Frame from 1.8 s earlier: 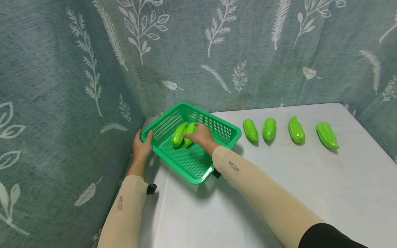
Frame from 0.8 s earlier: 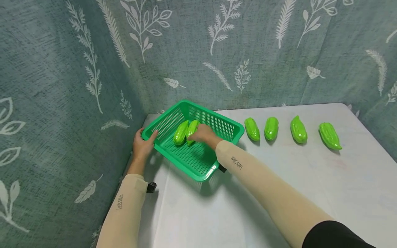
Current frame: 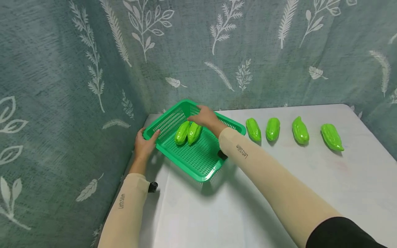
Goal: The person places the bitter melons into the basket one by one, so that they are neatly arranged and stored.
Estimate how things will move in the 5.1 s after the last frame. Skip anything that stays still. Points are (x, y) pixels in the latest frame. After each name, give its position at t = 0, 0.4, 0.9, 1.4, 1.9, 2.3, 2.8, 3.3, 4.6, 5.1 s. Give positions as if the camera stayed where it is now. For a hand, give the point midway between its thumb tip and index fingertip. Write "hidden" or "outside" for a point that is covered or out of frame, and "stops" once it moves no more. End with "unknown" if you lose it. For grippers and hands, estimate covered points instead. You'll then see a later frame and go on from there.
green bitter melon: (194, 133) (194, 133) (192, 133) (192, 132) (192, 126) (194, 113) (218, 96) (262, 92) hidden (357, 139)
right hand: (188, 113) (182, 118) (186, 126) (187, 127) (186, 120) (189, 107) (213, 89) (256, 84) unknown

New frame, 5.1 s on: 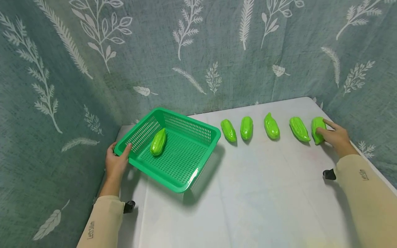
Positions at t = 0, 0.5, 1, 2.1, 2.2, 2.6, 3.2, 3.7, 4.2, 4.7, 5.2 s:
green plastic basket: (168, 150) (169, 149) (168, 149) (170, 147) (170, 148) (170, 148) (171, 149) (174, 149) (177, 151) stops
right hand: (317, 125) (321, 123) (325, 115) (233, 82) (222, 82) (179, 96) (159, 115) (158, 124) (157, 134) (154, 139) (153, 141)

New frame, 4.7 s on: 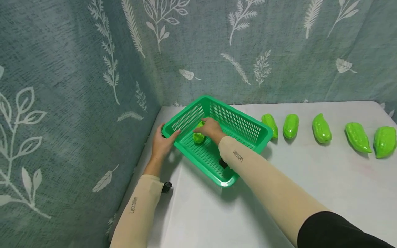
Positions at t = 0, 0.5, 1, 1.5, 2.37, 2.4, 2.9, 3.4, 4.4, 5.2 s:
green bitter melon: (199, 134) (200, 132) (207, 114) (214, 105) (282, 89) (286, 90) (339, 100) (336, 122) (329, 164) (329, 165)
right hand: (193, 125) (192, 127) (200, 112) (207, 102) (274, 84) (277, 84) (332, 93) unknown

